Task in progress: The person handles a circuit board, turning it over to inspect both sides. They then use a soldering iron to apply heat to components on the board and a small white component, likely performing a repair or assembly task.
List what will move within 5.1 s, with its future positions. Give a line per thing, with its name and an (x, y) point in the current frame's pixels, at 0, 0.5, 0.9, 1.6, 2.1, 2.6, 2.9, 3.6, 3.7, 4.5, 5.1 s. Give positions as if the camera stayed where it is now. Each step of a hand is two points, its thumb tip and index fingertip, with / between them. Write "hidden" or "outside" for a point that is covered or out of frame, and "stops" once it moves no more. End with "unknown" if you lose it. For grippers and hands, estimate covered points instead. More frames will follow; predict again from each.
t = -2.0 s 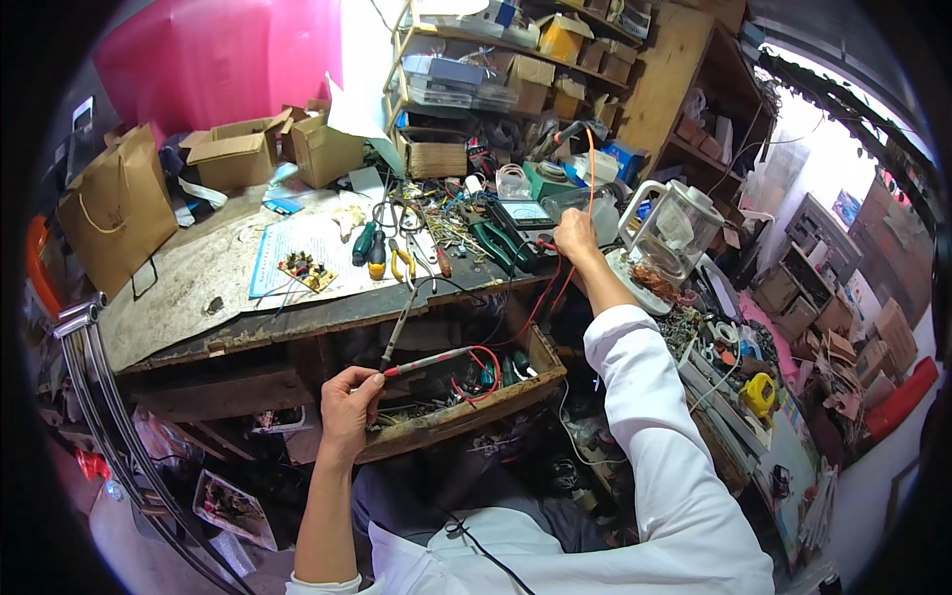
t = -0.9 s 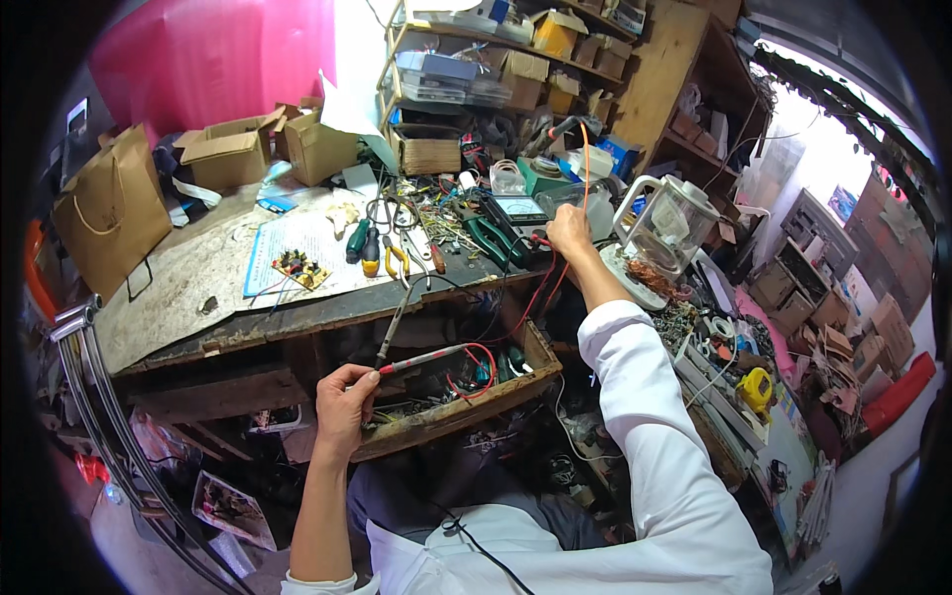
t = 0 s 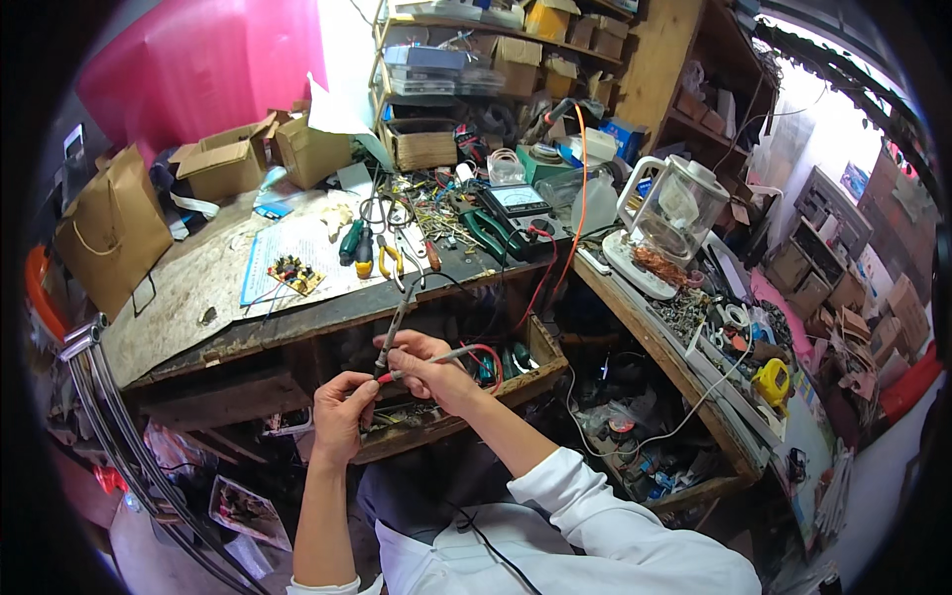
red multimeter probe: (427, 363) (446, 359) (439, 360) (442, 365) (439, 368) (433, 372) (433, 373) (432, 377) (433, 378) (434, 376) (441, 371)
black multimeter probe: (394, 327) (439, 334) (437, 340) (432, 344) (431, 348) (428, 353) (426, 355) (423, 359) (424, 360) (425, 358) (431, 355)
small white component: hidden (354, 390) (359, 383) (369, 373) (372, 377) (371, 380) (372, 379) (371, 380) (370, 381) (372, 378) (375, 374)
right hand: (390, 360)/(379, 349) (416, 342)/(416, 342) (424, 340)/(420, 340) (419, 344)/(415, 348) (410, 351)/(409, 354) (408, 356)/(405, 358) unknown

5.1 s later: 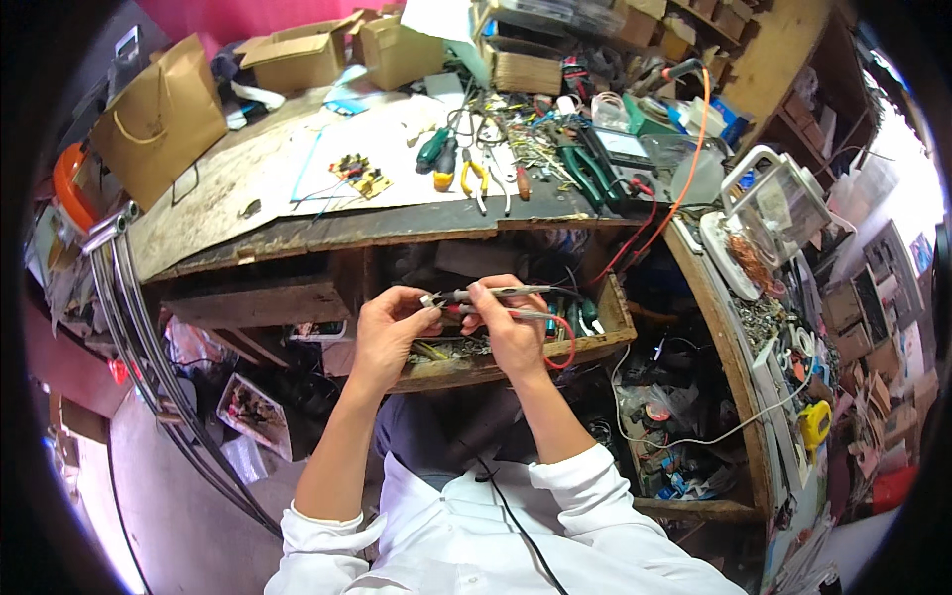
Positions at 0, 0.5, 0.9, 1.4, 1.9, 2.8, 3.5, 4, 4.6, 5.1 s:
right hand: (476, 288)/(474, 290) (475, 288)/(473, 291) (475, 286)/(471, 289) (474, 287)/(470, 290) (472, 286)/(468, 289) (480, 284)/(478, 286) (457, 301)/(454, 302) stops

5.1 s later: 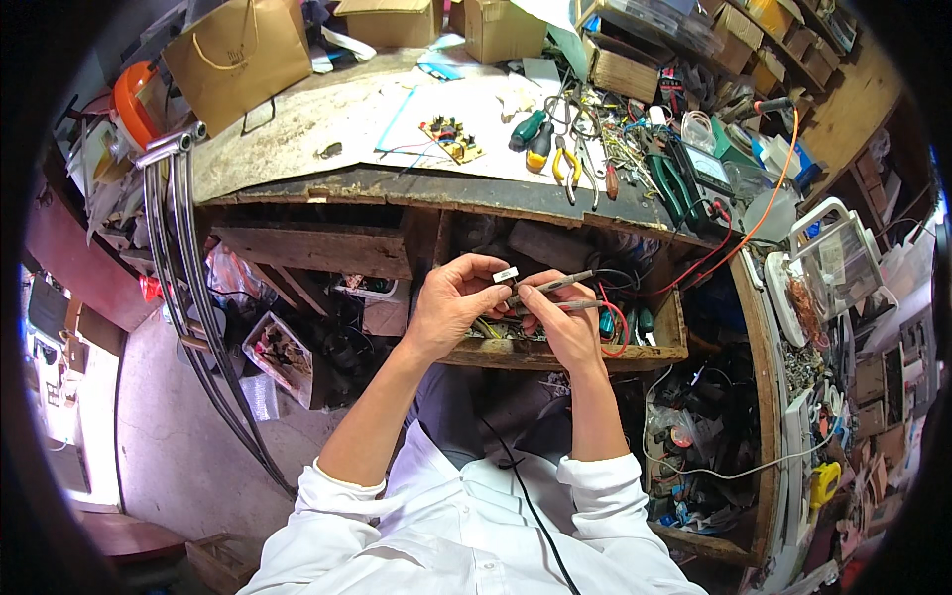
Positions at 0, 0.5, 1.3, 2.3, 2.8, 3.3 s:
small white component: (506, 274) (506, 274) (488, 253) hidden hidden hidden
left hand: (507, 291)/(507, 270) (507, 292)/(507, 270) (493, 266)/(490, 251) (376, 218)/(367, 230) stops

